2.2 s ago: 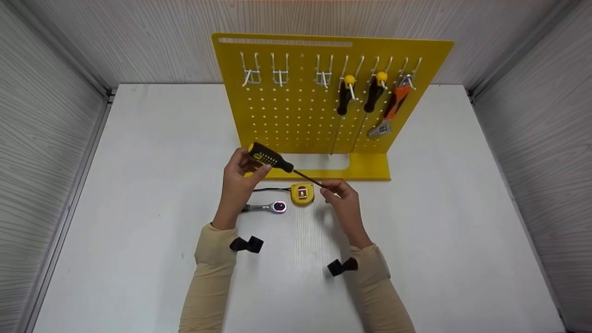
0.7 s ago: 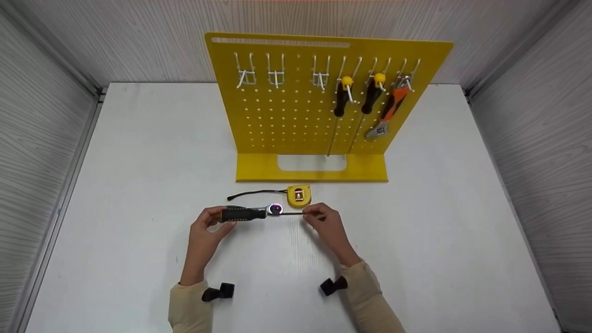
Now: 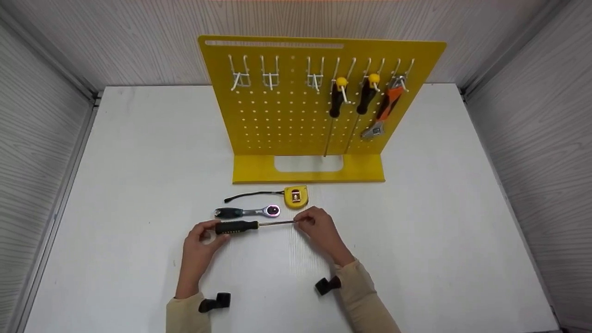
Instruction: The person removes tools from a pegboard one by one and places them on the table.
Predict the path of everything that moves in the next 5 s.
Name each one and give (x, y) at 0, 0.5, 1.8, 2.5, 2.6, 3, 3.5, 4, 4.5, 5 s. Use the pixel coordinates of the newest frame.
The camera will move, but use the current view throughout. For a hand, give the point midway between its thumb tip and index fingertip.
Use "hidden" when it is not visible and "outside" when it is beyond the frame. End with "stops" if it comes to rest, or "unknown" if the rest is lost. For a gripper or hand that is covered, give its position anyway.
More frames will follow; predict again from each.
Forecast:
left hand: (222, 224) (222, 225) (220, 223) (216, 222) (217, 221) (225, 214) (244, 205) (257, 183) (276, 167) (302, 141)
right hand: (294, 217) (293, 219) (294, 217) (303, 209) (306, 208) (321, 198) (329, 189) (326, 176) (326, 163) (324, 154)

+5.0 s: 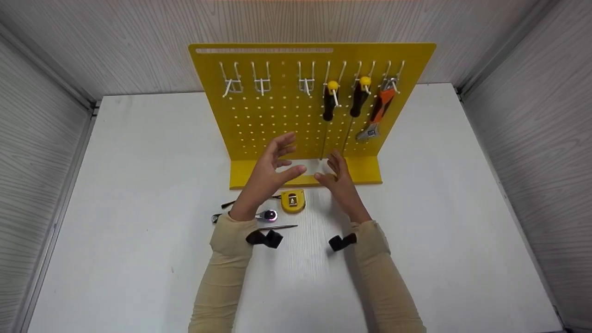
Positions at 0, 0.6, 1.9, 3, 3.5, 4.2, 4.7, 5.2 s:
long black and yellow flathead screwdriver: (327, 122) (327, 122) (325, 127) (326, 136) (329, 139) (332, 149) (334, 151) (337, 152)
left hand: (296, 146) (311, 124) (325, 106) (325, 113) (328, 115) (331, 122) stops
right hand: (320, 157) (316, 151) (311, 165) (312, 184) (314, 187) (318, 195) (320, 204) (323, 207)

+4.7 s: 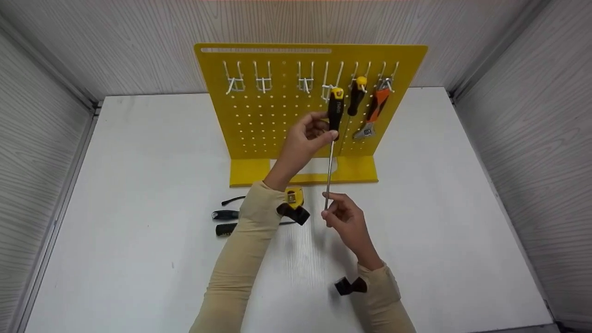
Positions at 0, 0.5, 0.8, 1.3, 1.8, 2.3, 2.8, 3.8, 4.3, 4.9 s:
long black and yellow flathead screwdriver: (332, 148) (335, 148) (336, 148) (338, 148) (340, 150) (342, 152) (342, 149) (342, 151) (348, 160) (351, 171)
left hand: (331, 121) (333, 120) (334, 119) (334, 118) (336, 118) (339, 120) (336, 119) (316, 127) (312, 143) (312, 161)
right hand: (318, 200) (321, 202) (324, 204) (327, 207) (329, 210) (330, 215) (336, 210) (379, 191) (392, 183) (401, 176)

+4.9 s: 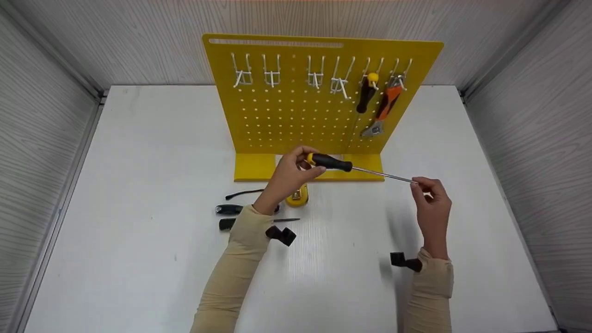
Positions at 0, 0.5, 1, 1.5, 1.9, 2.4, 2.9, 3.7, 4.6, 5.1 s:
long black and yellow flathead screwdriver: (358, 169) (358, 179) (355, 184) (352, 188) (352, 190) stops
left hand: (319, 158) (321, 172) (320, 178) (318, 181) (317, 184) (316, 189) (316, 190) (320, 182) (319, 164) (327, 153)
right hand: (409, 176) (405, 179) (396, 184) (392, 187) (391, 188) (390, 188) (391, 188) (394, 189) (397, 178) (395, 167)

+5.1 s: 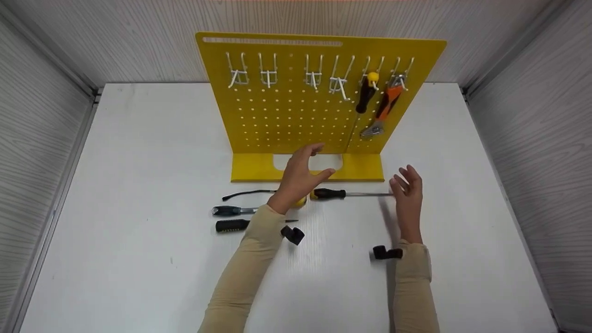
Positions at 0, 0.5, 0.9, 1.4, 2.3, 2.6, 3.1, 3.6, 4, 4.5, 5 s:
long black and yellow screwdriver: (359, 114) (359, 114) (359, 114) (359, 114) (359, 117) (359, 120) (362, 123) (364, 126) (364, 127) (366, 129) (371, 135)
left hand: (325, 154) (337, 137) (345, 124) (351, 115) (355, 116) (357, 116) (361, 111) (364, 110) (364, 110) (366, 113) (370, 120)
right hand: (395, 168) (370, 158) (361, 151) (345, 147) (342, 151) (343, 157) (345, 162) (348, 170) (346, 172) (346, 175) (352, 180)

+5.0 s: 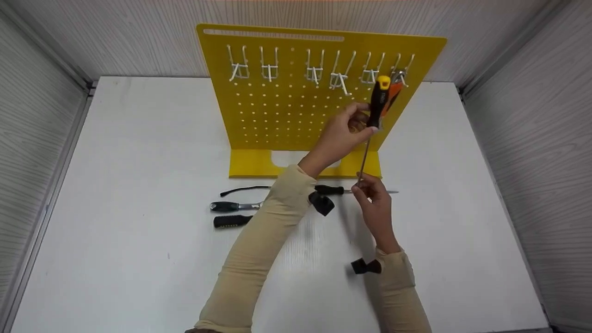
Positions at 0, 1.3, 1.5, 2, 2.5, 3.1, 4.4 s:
long black and yellow screwdriver: (371, 131) (367, 143) (368, 146) (364, 155) (355, 171) (353, 183) (356, 200)
left hand: (370, 116) (361, 121) (359, 124) (346, 134) (329, 159) (321, 175) (321, 197)
right hand: (351, 176) (363, 182) (369, 184) (381, 185) (391, 185) (394, 186) (396, 194)

